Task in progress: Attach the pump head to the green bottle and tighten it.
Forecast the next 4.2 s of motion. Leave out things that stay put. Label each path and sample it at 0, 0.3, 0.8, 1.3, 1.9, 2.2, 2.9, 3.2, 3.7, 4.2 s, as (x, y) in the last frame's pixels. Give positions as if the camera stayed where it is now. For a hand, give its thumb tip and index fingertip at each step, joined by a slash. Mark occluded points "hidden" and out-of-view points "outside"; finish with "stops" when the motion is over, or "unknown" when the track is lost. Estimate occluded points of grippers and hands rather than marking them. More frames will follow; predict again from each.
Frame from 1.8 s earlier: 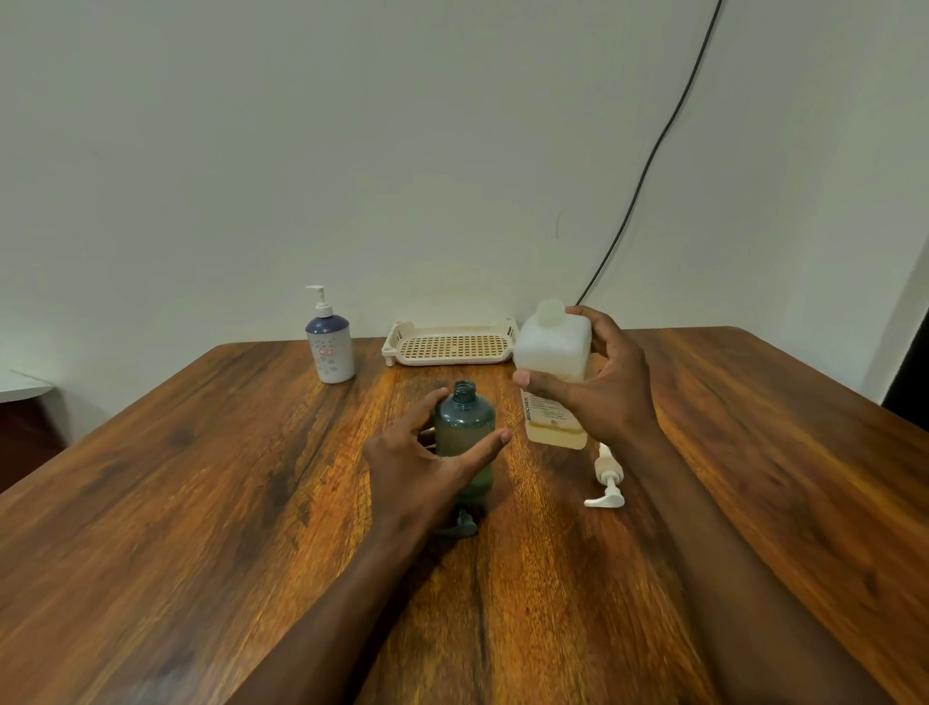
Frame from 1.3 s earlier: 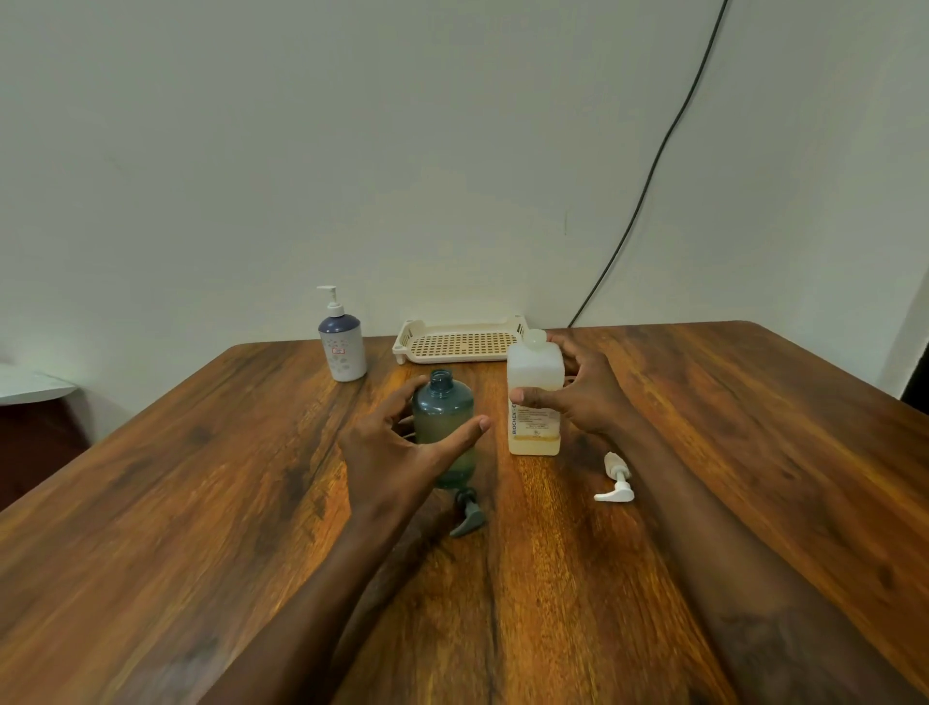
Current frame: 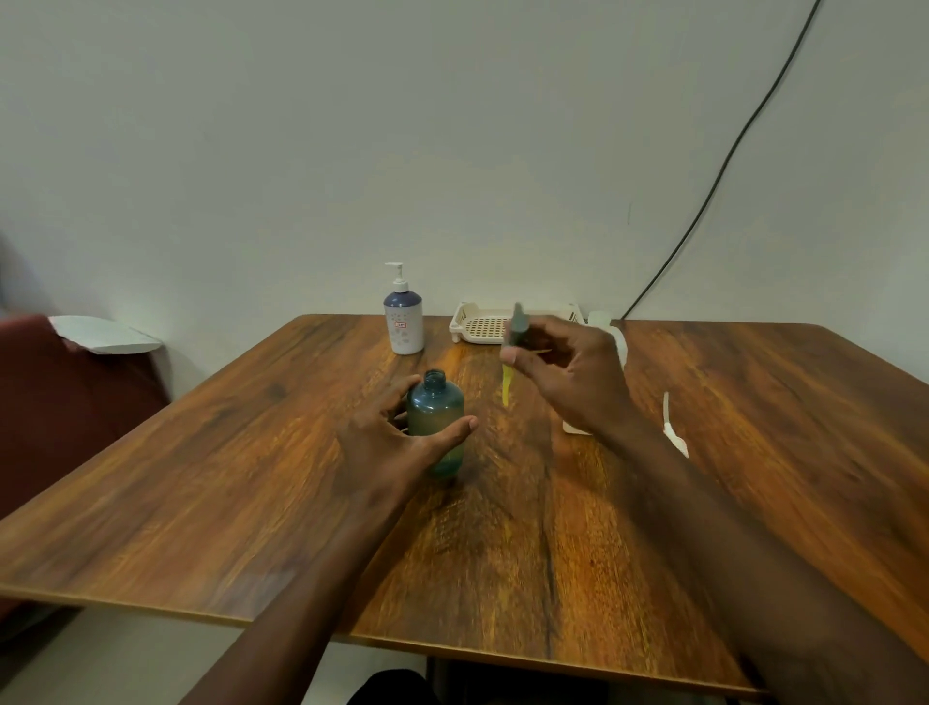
green bottle: (436, 424) (453, 425) (478, 416) (493, 420) (501, 395) (504, 394) (519, 394) (521, 333) (541, 263) (553, 296)
green pump head: (515, 339) (547, 279) (497, 324) (501, 333) (510, 306) (519, 302) (531, 301) (536, 251) (547, 209) (558, 257)
left hand: (469, 419)/(422, 367) (490, 422)/(440, 366) (520, 412)/(470, 350) (536, 407)/(496, 351) (544, 381)/(499, 325) (547, 381)/(507, 330) (567, 371)/(518, 322) (558, 319)/(523, 287) (573, 250)/(540, 239) (576, 296)/(552, 284)
right hand: (509, 351)/(508, 321) (556, 274)/(562, 252) (502, 338)/(497, 306) (486, 367)/(494, 325) (489, 337)/(502, 297) (490, 323)/(491, 290) (513, 332)/(525, 284) (514, 282)/(538, 246) (534, 231)/(550, 212) (549, 276)/(559, 264)

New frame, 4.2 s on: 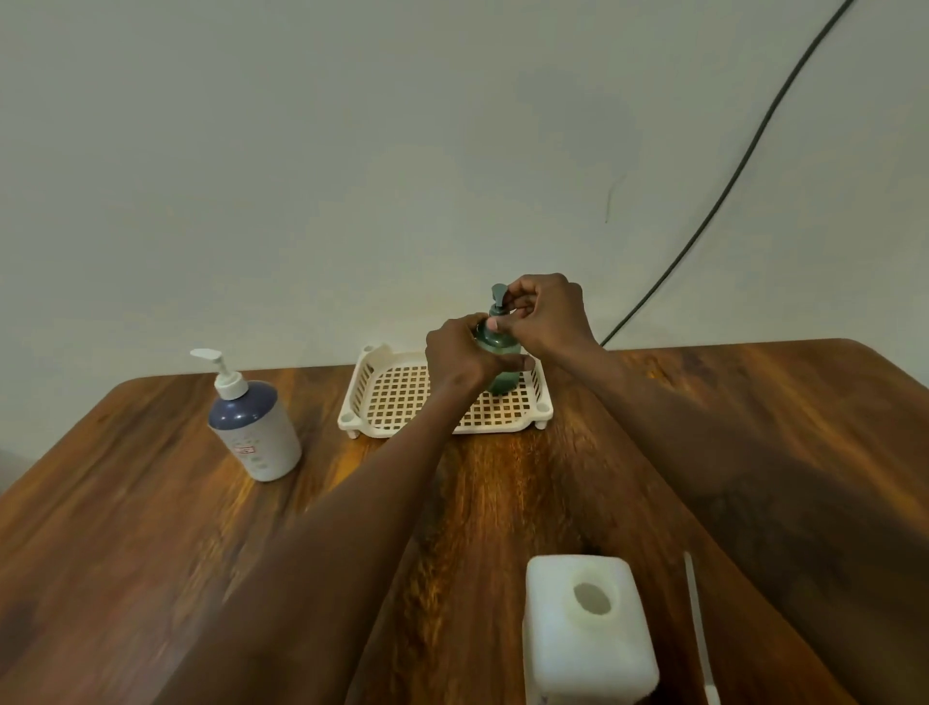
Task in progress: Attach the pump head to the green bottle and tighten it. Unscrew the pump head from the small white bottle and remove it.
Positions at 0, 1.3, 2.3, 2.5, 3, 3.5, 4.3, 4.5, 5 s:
small white bottle with purple top: (255, 430) (255, 430) (261, 428) (266, 437) (355, 543) outside outside outside outside
white pump head: (225, 376) (225, 376) (221, 380) (229, 387) (297, 525) hidden hidden hidden hidden
left hand: (533, 354)/(496, 325) (548, 632)/(540, 543) (295, 419)/(234, 402) (303, 432)/(242, 405) (416, 585)/(323, 469) outside outside outside outside
right hand: (489, 326)/(503, 301) (639, 524)/(617, 487) (592, 529)/(581, 525) (586, 525)/(577, 528) (619, 544)/(605, 514) outside outside outside outside

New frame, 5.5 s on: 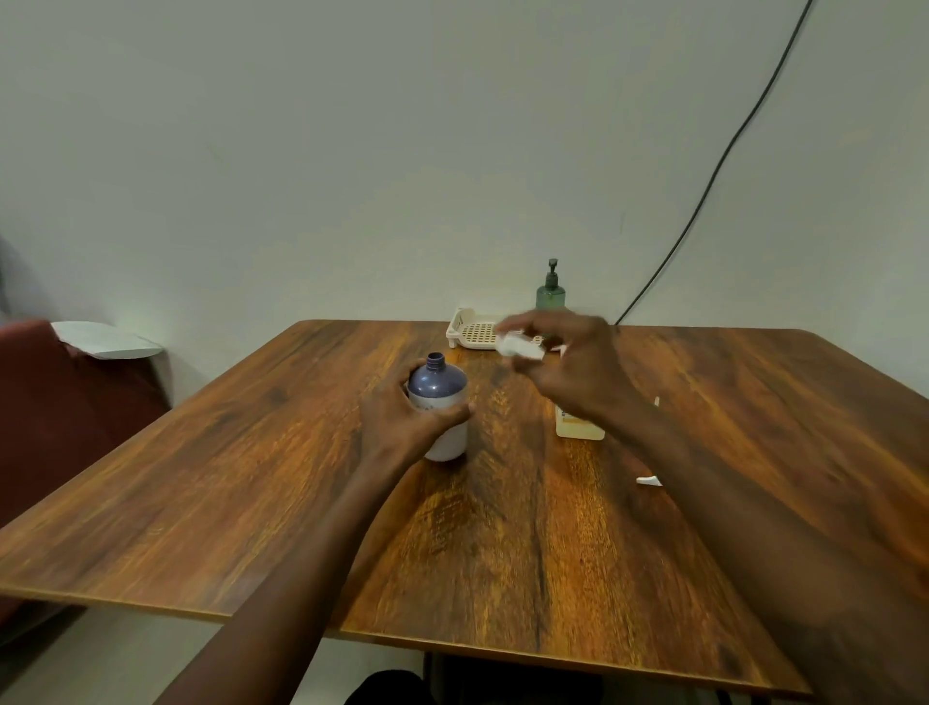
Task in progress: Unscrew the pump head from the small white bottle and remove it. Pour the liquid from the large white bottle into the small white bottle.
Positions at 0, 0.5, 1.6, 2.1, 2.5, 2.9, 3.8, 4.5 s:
large white rectangular bottle: (582, 385) (582, 385) (583, 382) (594, 338) (606, 342) (615, 340) (622, 335) (627, 330)
small white bottle with purple top: (438, 407) (440, 408) (513, 375) (522, 385) (534, 393) (536, 397) stops
white pump head: (520, 347) (507, 445) (540, 427) stops
left hand: (473, 406)/(429, 359) (473, 410)/(430, 363) (547, 374)/(496, 331) (558, 383)/(509, 337) (569, 392)/(519, 338) (571, 396)/(523, 341) stops
right hand: (506, 368)/(497, 336) (510, 447)/(486, 440) (570, 369)/(599, 331) (562, 355)/(613, 297) (580, 362)/(606, 302) (588, 363)/(602, 303) (600, 359)/(598, 301) (607, 359)/(596, 300)

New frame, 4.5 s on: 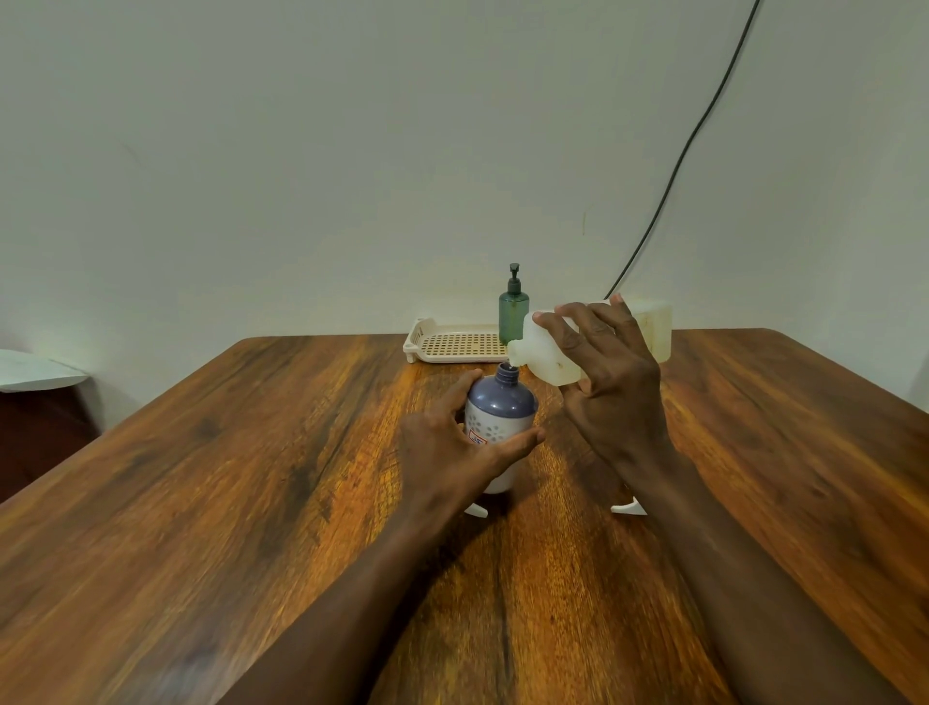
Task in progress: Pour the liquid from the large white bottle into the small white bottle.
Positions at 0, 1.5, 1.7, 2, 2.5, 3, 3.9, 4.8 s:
large white rectangular bottle: (592, 342) (602, 331) (602, 331) (603, 331) (604, 328) (606, 327) (608, 323) (610, 320)
right hand: (572, 374)/(556, 310) (577, 365)/(565, 300) (579, 363)/(566, 298) (578, 362)/(565, 298) (579, 361)/(567, 298) (579, 359)/(566, 297) stops

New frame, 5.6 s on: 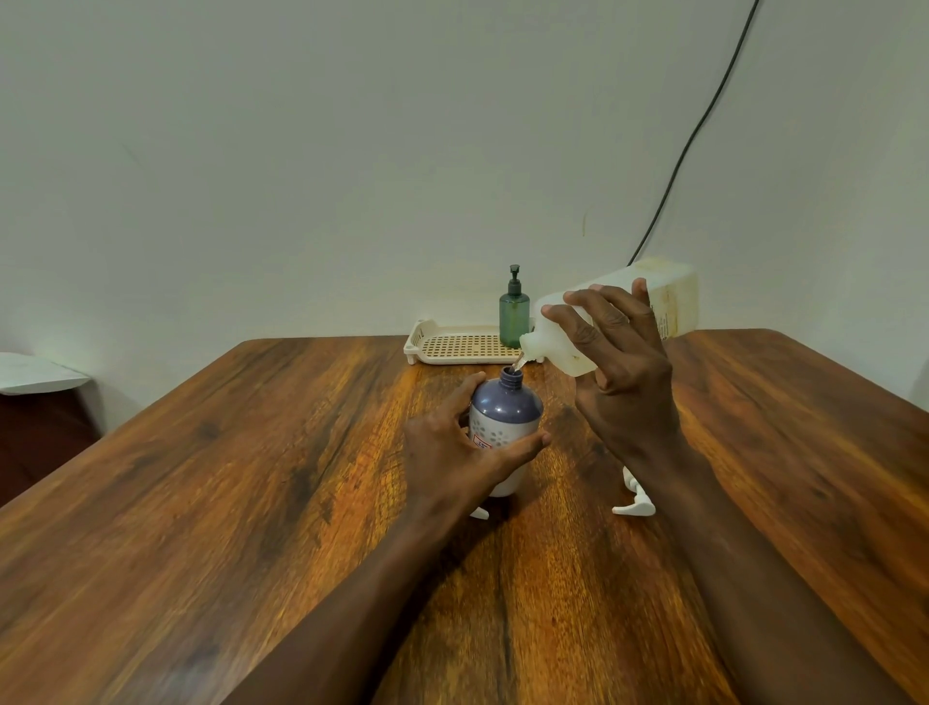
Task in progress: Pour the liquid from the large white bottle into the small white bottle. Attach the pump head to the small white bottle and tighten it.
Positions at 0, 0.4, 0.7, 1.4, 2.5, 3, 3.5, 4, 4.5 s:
large white rectangular bottle: (611, 318) (612, 318) (611, 316) (610, 313) (603, 312) (602, 312) (576, 356) (560, 405) (552, 407)
small white bottle with purple top: (504, 432) (504, 432) (504, 432) (506, 432) (505, 432) (506, 433) (506, 433) (486, 426) (424, 422)
left hand: (543, 433)/(486, 367) (541, 433)/(483, 366) (542, 432)/(484, 367) (544, 434)/(487, 368) (542, 434)/(484, 369) (545, 436)/(485, 369) (544, 434)/(485, 367) (528, 425)/(468, 367) (459, 419)/(402, 364)
right hand: (589, 359)/(566, 299) (590, 358)/(566, 299) (591, 358)/(565, 300) (589, 357)/(562, 302) (591, 361)/(550, 310) (590, 361)/(545, 312) (540, 383)/(557, 312) (544, 395)/(574, 338) (545, 387)/(582, 331)

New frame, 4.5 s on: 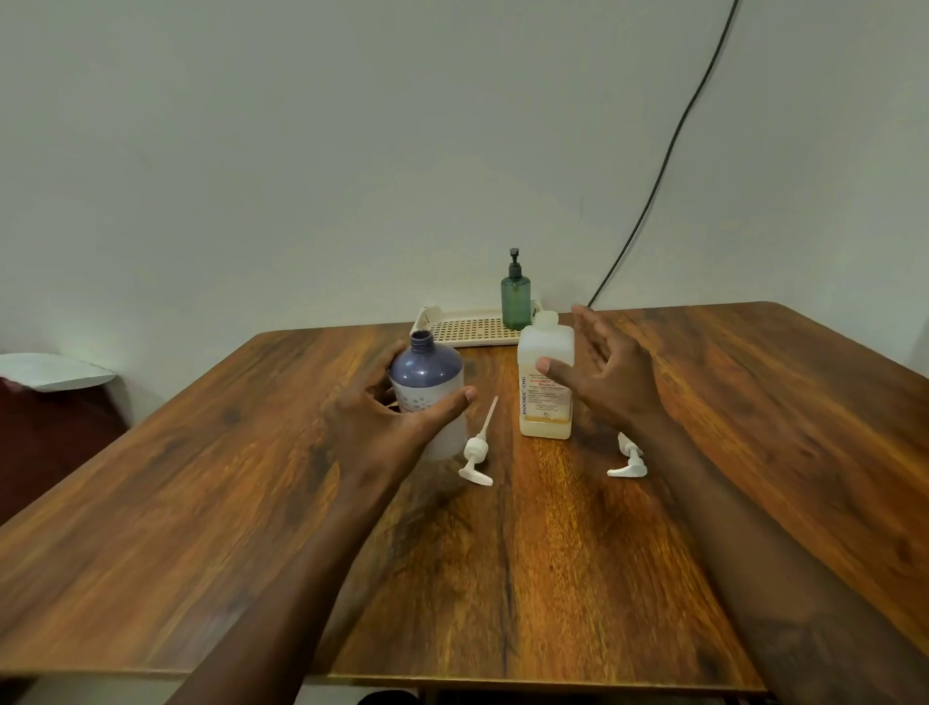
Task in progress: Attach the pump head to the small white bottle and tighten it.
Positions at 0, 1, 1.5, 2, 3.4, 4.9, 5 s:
small white bottle with purple top: (428, 395) (382, 431) (397, 431) (410, 421) (433, 393) (440, 300) (440, 301)
white pump head: (476, 452) (462, 285) (465, 267) (403, 327) (422, 289) (437, 260) (437, 260)
left hand: (460, 390)/(406, 343) (420, 431)/(365, 372) (432, 428)/(376, 365) (447, 411)/(399, 350) (479, 375)/(432, 326) (458, 301)/(437, 282) (458, 301)/(437, 282)
right hand: (541, 361)/(576, 307) (478, 292)/(484, 266) (479, 279)/(483, 253) (420, 346)/(407, 317) (414, 316)/(429, 265) (437, 277)/(441, 260) (438, 276)/(442, 260)

